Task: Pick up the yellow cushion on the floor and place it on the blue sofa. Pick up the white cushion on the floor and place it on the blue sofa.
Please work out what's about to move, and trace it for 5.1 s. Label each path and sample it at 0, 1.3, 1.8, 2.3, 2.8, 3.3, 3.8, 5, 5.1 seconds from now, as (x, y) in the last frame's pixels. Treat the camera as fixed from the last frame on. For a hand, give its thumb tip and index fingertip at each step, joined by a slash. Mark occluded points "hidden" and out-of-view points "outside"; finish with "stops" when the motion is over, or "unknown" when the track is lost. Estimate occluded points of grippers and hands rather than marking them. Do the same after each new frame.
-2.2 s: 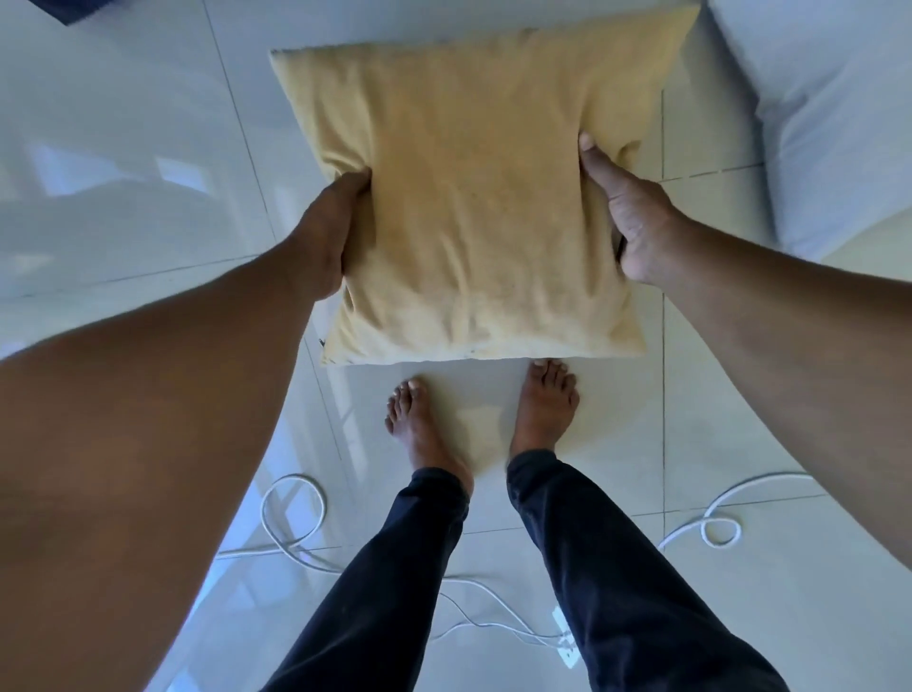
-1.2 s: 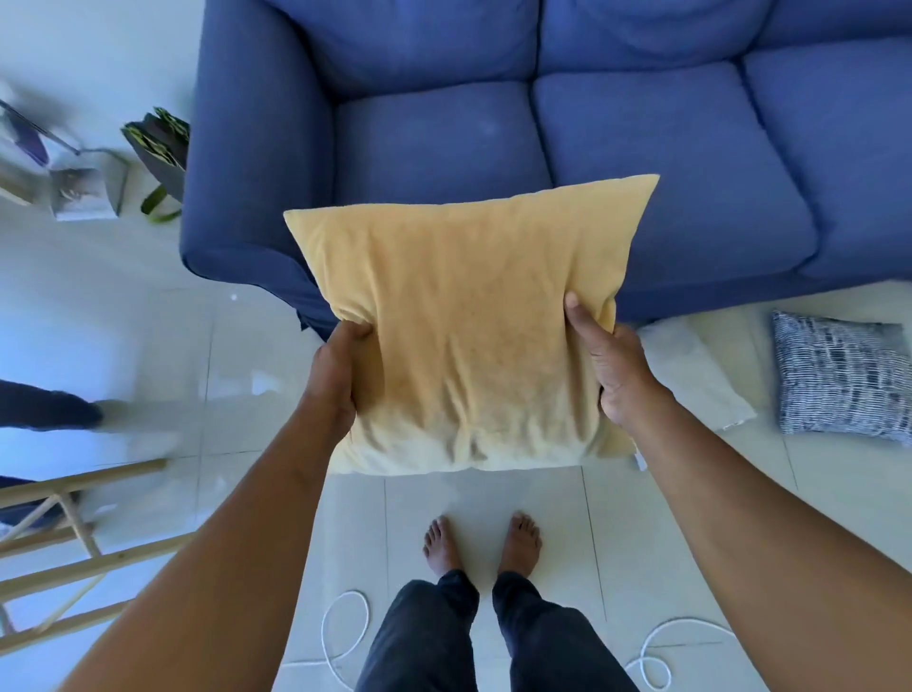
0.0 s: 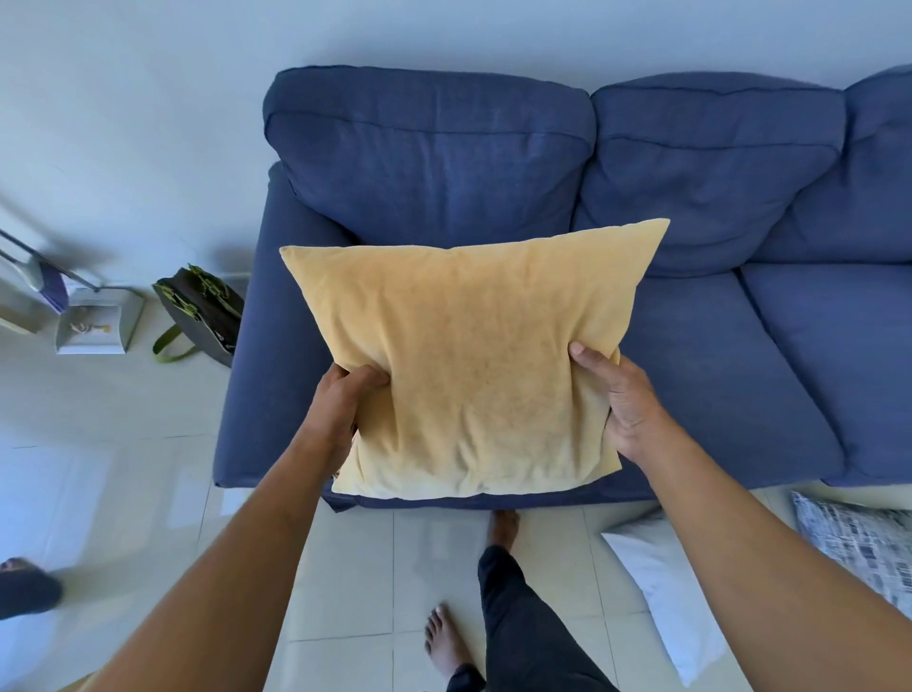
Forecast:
yellow cushion: (477, 364) (461, 272) (463, 263) (452, 271) stops
left hand: (388, 378)/(384, 356) (395, 255)/(397, 243) (371, 175)/(371, 176) (413, 197)/(397, 191) (575, 233)/(559, 208) (801, 395)/(788, 345) outside (729, 543)/(711, 524) (715, 541)/(695, 524)
right hand: (568, 344)/(566, 330) (531, 247)/(530, 243) (550, 175)/(554, 177) (567, 198)/(566, 227) (649, 260)/(676, 265) (867, 463)/outside outside (781, 613)/(805, 635) (764, 608)/(785, 631)

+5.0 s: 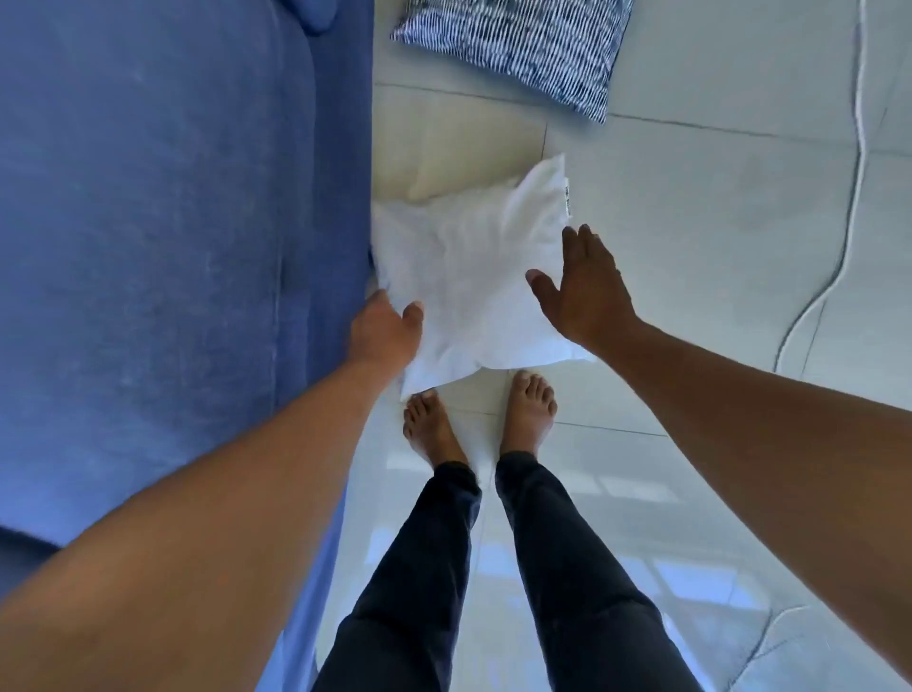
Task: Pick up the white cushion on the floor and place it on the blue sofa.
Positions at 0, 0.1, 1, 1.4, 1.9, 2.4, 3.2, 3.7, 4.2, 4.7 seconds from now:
white cushion: (477, 278) (477, 278) (555, 222) (578, 21) outside outside outside outside outside outside
left hand: (414, 299)/(387, 293) (418, 290)/(394, 293) (456, 225)/(447, 222) unknown
right hand: (535, 267)/(577, 229) (528, 263)/(567, 232) (679, 145)/(695, 197) unknown

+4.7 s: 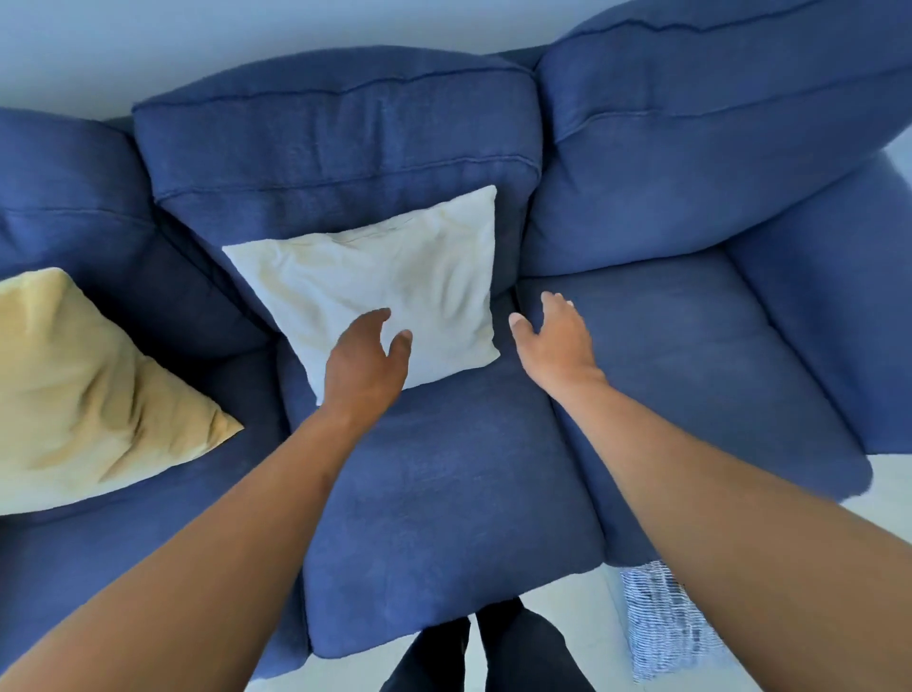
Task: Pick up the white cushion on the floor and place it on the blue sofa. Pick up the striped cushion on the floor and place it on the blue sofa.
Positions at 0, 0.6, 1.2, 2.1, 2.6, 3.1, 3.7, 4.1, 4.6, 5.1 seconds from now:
black and white striped cushion: (670, 621) (670, 621) (670, 621) (670, 621) (694, 592) (778, 622) outside outside (893, 287) (765, 222)
left hand: (403, 328)/(383, 309) (735, 509)/(711, 438) outside (823, 609)/(807, 571) (715, 557)/(689, 530) (801, 589)/(762, 563) outside outside (803, 294)/(805, 274) (717, 247)/(710, 225)
right hand: (521, 315)/(543, 305) (794, 542)/(863, 524) outside (848, 688)/outside (747, 626)/(725, 661) (840, 668)/(823, 682) outside outside outside (856, 196)/(839, 196)

